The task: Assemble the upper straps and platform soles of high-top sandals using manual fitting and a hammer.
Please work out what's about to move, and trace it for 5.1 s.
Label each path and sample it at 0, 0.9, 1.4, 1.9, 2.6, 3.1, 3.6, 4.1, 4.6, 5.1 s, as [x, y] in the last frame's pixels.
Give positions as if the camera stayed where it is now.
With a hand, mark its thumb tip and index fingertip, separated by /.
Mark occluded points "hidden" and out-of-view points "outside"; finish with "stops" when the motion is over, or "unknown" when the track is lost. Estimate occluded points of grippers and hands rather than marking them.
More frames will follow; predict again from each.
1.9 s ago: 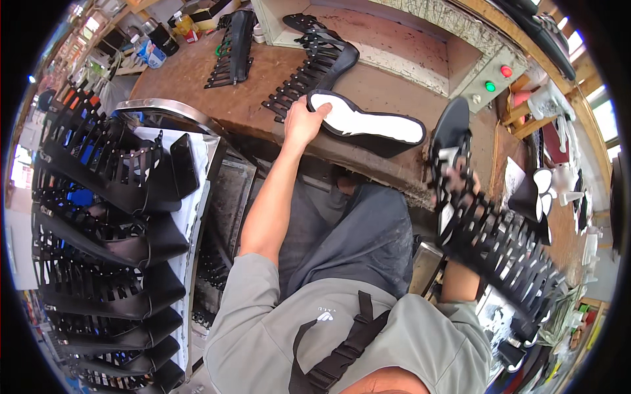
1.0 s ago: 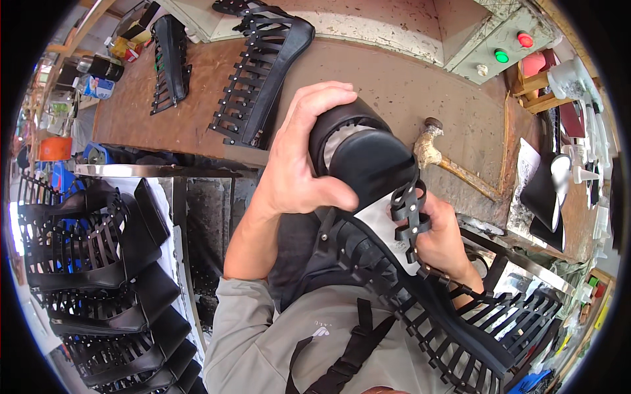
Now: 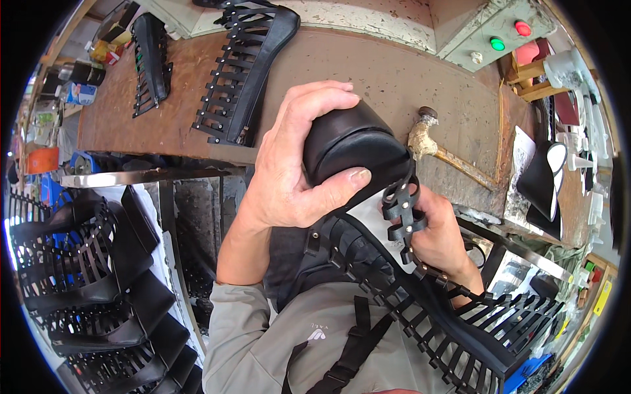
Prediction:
black strappy high-top sandal upper: [419, 291] [426, 284] [421, 293] [425, 297] [479, 216] [463, 254] [370, 381] [382, 389] outside outside
black wedge platform sole: [345, 123] [350, 135] [350, 151] [347, 159] [353, 207] [346, 261] [310, 347] [314, 354] [336, 369] [350, 373]
left hand: [362, 182]/[351, 98] [366, 194]/[368, 99] [374, 204]/[355, 115] [369, 191]/[360, 127] [322, 124]/[290, 97] [320, 268]/[309, 226] [304, 383]/[314, 305] [321, 390]/[332, 330] outside/[352, 344] outside/[361, 356]
right hand: [394, 222]/[387, 209] [399, 216]/[390, 203] [384, 230]/[388, 214] [381, 231]/[386, 219] [474, 239]/[459, 200] [444, 213]/[428, 204] [352, 342]/[368, 342] [355, 348]/[355, 340] [366, 360]/[371, 344] [380, 366]/[379, 351]

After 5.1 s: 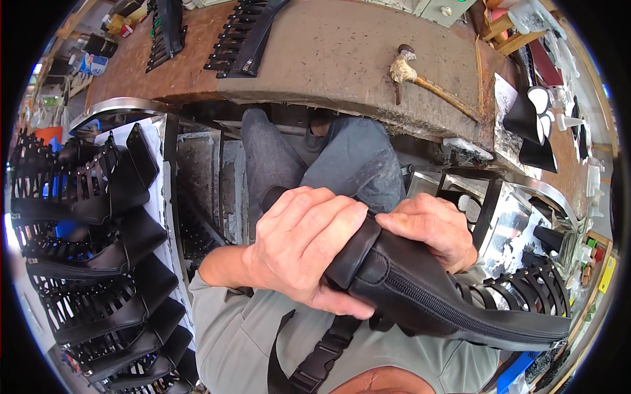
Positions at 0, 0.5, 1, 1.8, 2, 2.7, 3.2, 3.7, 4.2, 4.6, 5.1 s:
black strappy high-top sandal upper: [429, 295] [434, 237] [410, 161] [402, 135] [393, 117] [192, 241] [209, 288] [211, 310] [169, 232] [263, 285] [206, 258]
black wedge platform sole: [350, 256] [348, 212] [319, 217] [325, 223] [323, 220] [309, 174] [301, 187] [294, 214] [314, 163] [360, 204] [320, 191]
left hand: [375, 302]/[360, 209] [371, 229]/[348, 166] [350, 177]/[340, 119] [353, 146]/[327, 115] [344, 141]/[319, 117] [279, 208]/[271, 124] [281, 223]/[271, 158] [253, 246]/[254, 203] [299, 173]/[293, 126] [292, 152]/[311, 90] [274, 112]/[291, 93]
right hand: [385, 253]/[382, 218] [372, 202]/[373, 182] [361, 178]/[368, 152] [363, 148]/[362, 145] [350, 149]/[350, 144] [309, 219]/[302, 127] [313, 251]/[295, 159] [309, 243]/[292, 173] [301, 208]/[319, 127] [351, 165]/[335, 129] [319, 127]/[291, 145]

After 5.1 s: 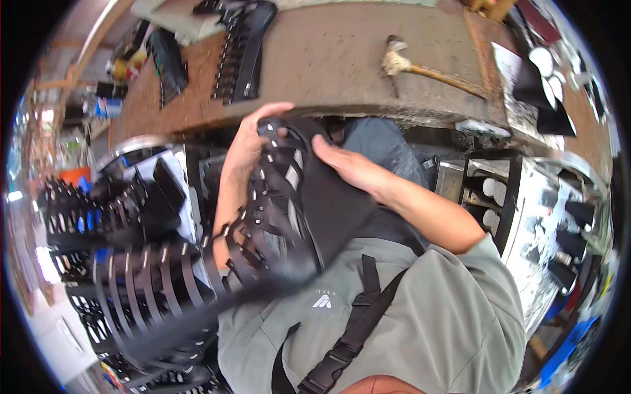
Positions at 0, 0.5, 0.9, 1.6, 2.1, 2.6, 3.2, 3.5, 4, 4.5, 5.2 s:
black strappy high-top sandal upper: [232, 271] [405, 272] [398, 273] [404, 251] [406, 256] [400, 257] [388, 222] [374, 207] [343, 151] [268, 73] [279, 93]
black wedge platform sole: [330, 197] [298, 219] [315, 242] [323, 211] [321, 213] [319, 215] [279, 184] [276, 178] [248, 183] [238, 170] [260, 190]
black wedge platform sole: [532, 79] [532, 79] [532, 79] [532, 79] [532, 79] [532, 79] [532, 72] [533, 78] [410, 24] outside outside
left hand: [272, 133]/[286, 112] [293, 117]/[324, 124] [340, 237]/[322, 157] [343, 228]/[318, 159] [339, 237]/[314, 160] [344, 240]/[311, 157] [285, 178]/[279, 150] [276, 158]/[269, 138] [222, 160]/[233, 145] [195, 153]/[214, 132] [199, 180]/[206, 160]
right hand: [316, 138]/[299, 159] [346, 154]/[330, 101] [355, 202]/[346, 123] [352, 203]/[346, 129] [363, 214]/[349, 117] [354, 221]/[340, 125] [516, 76]/[545, 82] [530, 84]/[547, 94] [439, 52]/[442, 31] outside [299, 210]/[294, 145]

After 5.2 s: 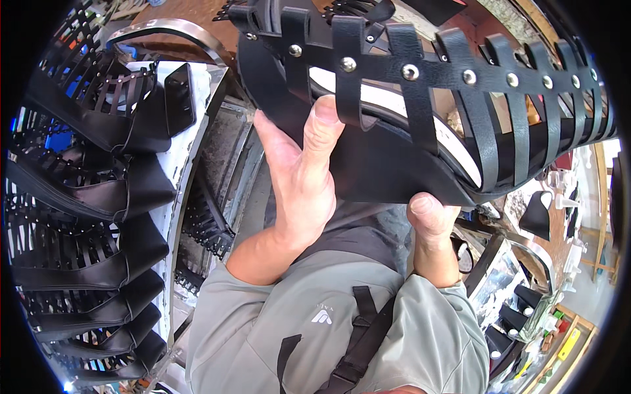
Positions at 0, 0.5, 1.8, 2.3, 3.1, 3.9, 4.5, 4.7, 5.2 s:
black strappy high-top sandal upper: [473, 108] [447, 185] [436, 268] [435, 285] [417, 259] [427, 262] [382, 256] [399, 262] [437, 275]
black wedge platform sole: [370, 163] [330, 192] [356, 225] [358, 229] [340, 197] [361, 223] [323, 229] [327, 230] [362, 233]
hammer with taped wooden handle: [468, 137] [468, 137] [465, 198] [461, 254] [474, 213] [461, 233] [428, 292] [439, 262] [469, 242]
left hand: [322, 107]/[292, 92] [248, 131]/[301, 88] [362, 202]/[359, 137] [369, 175]/[366, 128] [394, 142]/[393, 119] [421, 165]/[403, 147] [337, 149]/[348, 154] [346, 152]/[357, 155] [410, 173]/[404, 136]
right hand: [409, 205]/[416, 144] [371, 228]/[377, 181] [486, 196]/[453, 168] [434, 271]/[434, 241] [469, 231]/[457, 206] [444, 257]/[434, 241] [408, 299]/[403, 287] [419, 267]/[415, 256] [468, 258]/[448, 231]

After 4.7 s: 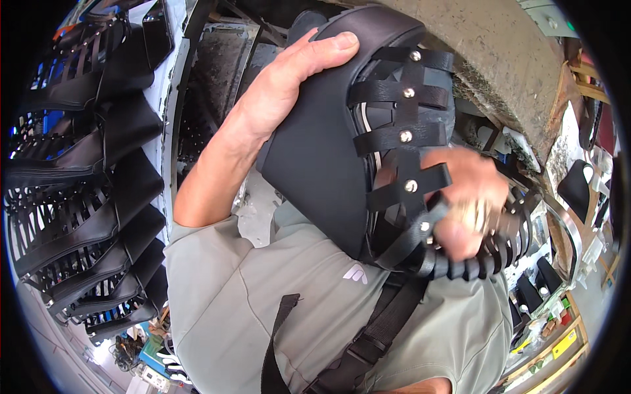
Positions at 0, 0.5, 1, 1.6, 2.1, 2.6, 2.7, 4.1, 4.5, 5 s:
black strappy high-top sandal upper: [414, 202] [461, 241] [472, 247] [462, 229] [416, 209] [454, 125] [469, 113] [549, 106] [542, 112] [525, 119]
black wedge platform sole: [320, 148] [352, 154] [367, 152] [365, 143] [313, 154] [358, 114] [360, 101] [384, 134] [403, 143] [392, 129]
hammer with taped wooden handle: [468, 217] [518, 203] [540, 205] [525, 159] [451, 210] [431, 185] [439, 179] [512, 183] [538, 167] [513, 235]
left hand: [340, 44]/[364, 53] [429, 60]/[425, 22] [441, 76]/[423, 10] [434, 73]/[417, 31] [334, 59]/[362, 70] [362, 145]/[359, 83] [374, 134]/[371, 67] [478, 38]/[457, 40] [501, 62]/[468, 53] [467, 33]/[443, 38]
right hand: [439, 216]/[435, 200] [511, 230]/[489, 175] [516, 242]/[499, 181] [493, 184]/[469, 154] [437, 241]/[413, 214] [427, 94]/[415, 91] [455, 90]/[439, 75] [540, 218]/[499, 149] [564, 162]/[522, 115] [499, 232]/[471, 204]

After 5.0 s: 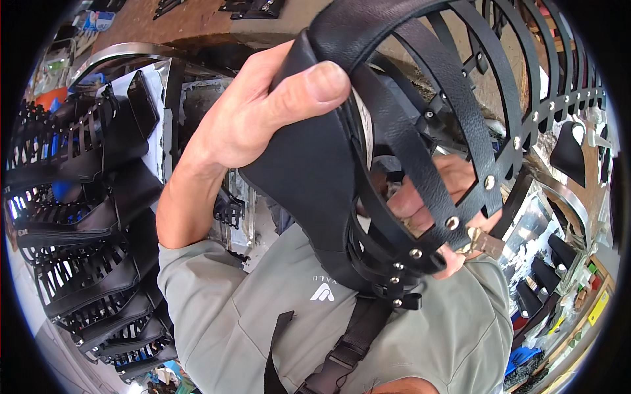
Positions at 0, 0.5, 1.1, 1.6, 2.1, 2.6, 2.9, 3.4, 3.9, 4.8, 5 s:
black strappy high-top sandal upper: [444, 118] [459, 102] [439, 112] [429, 133] [462, 123] [448, 171] [420, 149] [360, 67] [383, 11] [251, 284] [275, 313]
black wedge platform sole: [311, 177] [318, 173] [311, 170] [325, 152] [317, 134] [325, 148] [307, 148] [269, 141] [268, 222] [384, 205] [384, 159]
hammer with taped wooden handle: [463, 236] [457, 162] [439, 175] [449, 251] [433, 198] [433, 259] [414, 237] [432, 185] [469, 138] [510, 71] [510, 71]
left hand: [339, 73]/[351, 71] [366, 70]/[376, 66] [347, 73]/[359, 71] [330, 237]/[325, 29] [307, 225]/[310, 128] [298, 182]/[306, 132] [282, 178]/[307, 151] [253, 143]/[304, 129] [279, 124]/[350, 116] [293, 79]/[294, 20] [333, 124]/outside
right hand: [443, 238]/[413, 217] [505, 162]/[438, 111] [491, 175]/[416, 120] [411, 259]/[401, 227] [455, 227]/[409, 194] [402, 279]/[377, 261] [389, 265]/[365, 248] [419, 205]/[402, 177] [465, 57]/[464, 27] [391, 148]/[345, 100] [389, 182]/[332, 109]

